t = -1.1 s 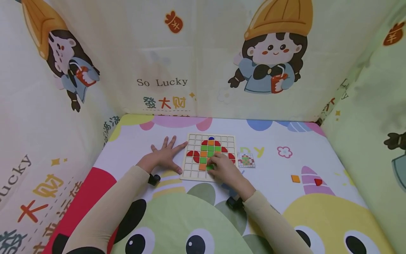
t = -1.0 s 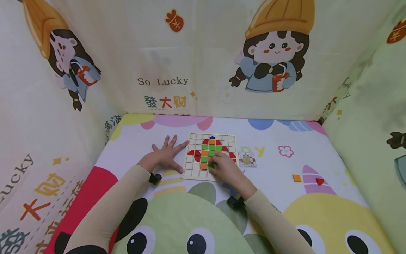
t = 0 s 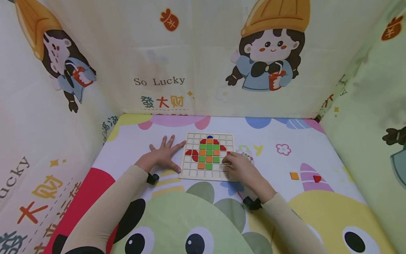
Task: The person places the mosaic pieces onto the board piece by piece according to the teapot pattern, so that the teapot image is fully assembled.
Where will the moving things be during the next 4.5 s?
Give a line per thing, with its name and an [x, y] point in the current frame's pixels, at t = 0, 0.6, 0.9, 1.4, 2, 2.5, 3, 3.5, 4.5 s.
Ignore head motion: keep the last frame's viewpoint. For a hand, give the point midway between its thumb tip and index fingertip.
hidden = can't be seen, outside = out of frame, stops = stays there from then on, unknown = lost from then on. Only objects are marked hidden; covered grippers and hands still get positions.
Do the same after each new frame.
orange square tile: [294, 176] [294, 176] [294, 176] [295, 175] [290, 174] [264, 174] [237, 171] [224, 168] [216, 167]
right hand: [223, 168] [253, 169] [270, 171] [297, 178] [293, 179] [266, 179] [239, 175] [225, 170] [216, 169]

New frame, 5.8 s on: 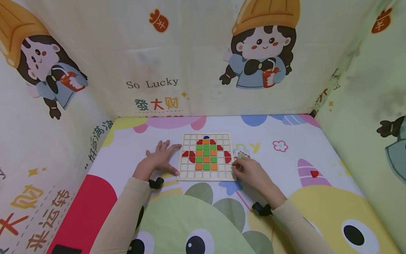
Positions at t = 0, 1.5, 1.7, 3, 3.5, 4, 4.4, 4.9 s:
red quarter-circle tile: [315, 174] [314, 173] [315, 173] [299, 168] [285, 174] [260, 173] [257, 171] [250, 172]
right hand: [234, 171] [319, 178] [319, 177] [303, 173] [285, 179] [269, 174] [258, 174] [250, 173]

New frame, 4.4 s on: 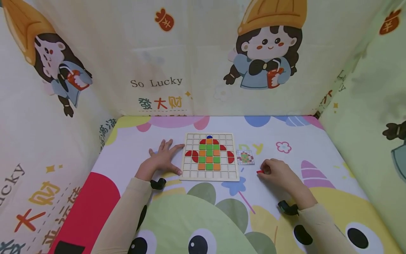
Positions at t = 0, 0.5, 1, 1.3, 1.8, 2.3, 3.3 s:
red quarter-circle tile: [260, 172] [253, 172] [242, 172] [242, 171] [248, 173] [244, 171] [224, 166]
right hand: [262, 175] [254, 174] [243, 175] [244, 178] [248, 177] [245, 175] [224, 169]

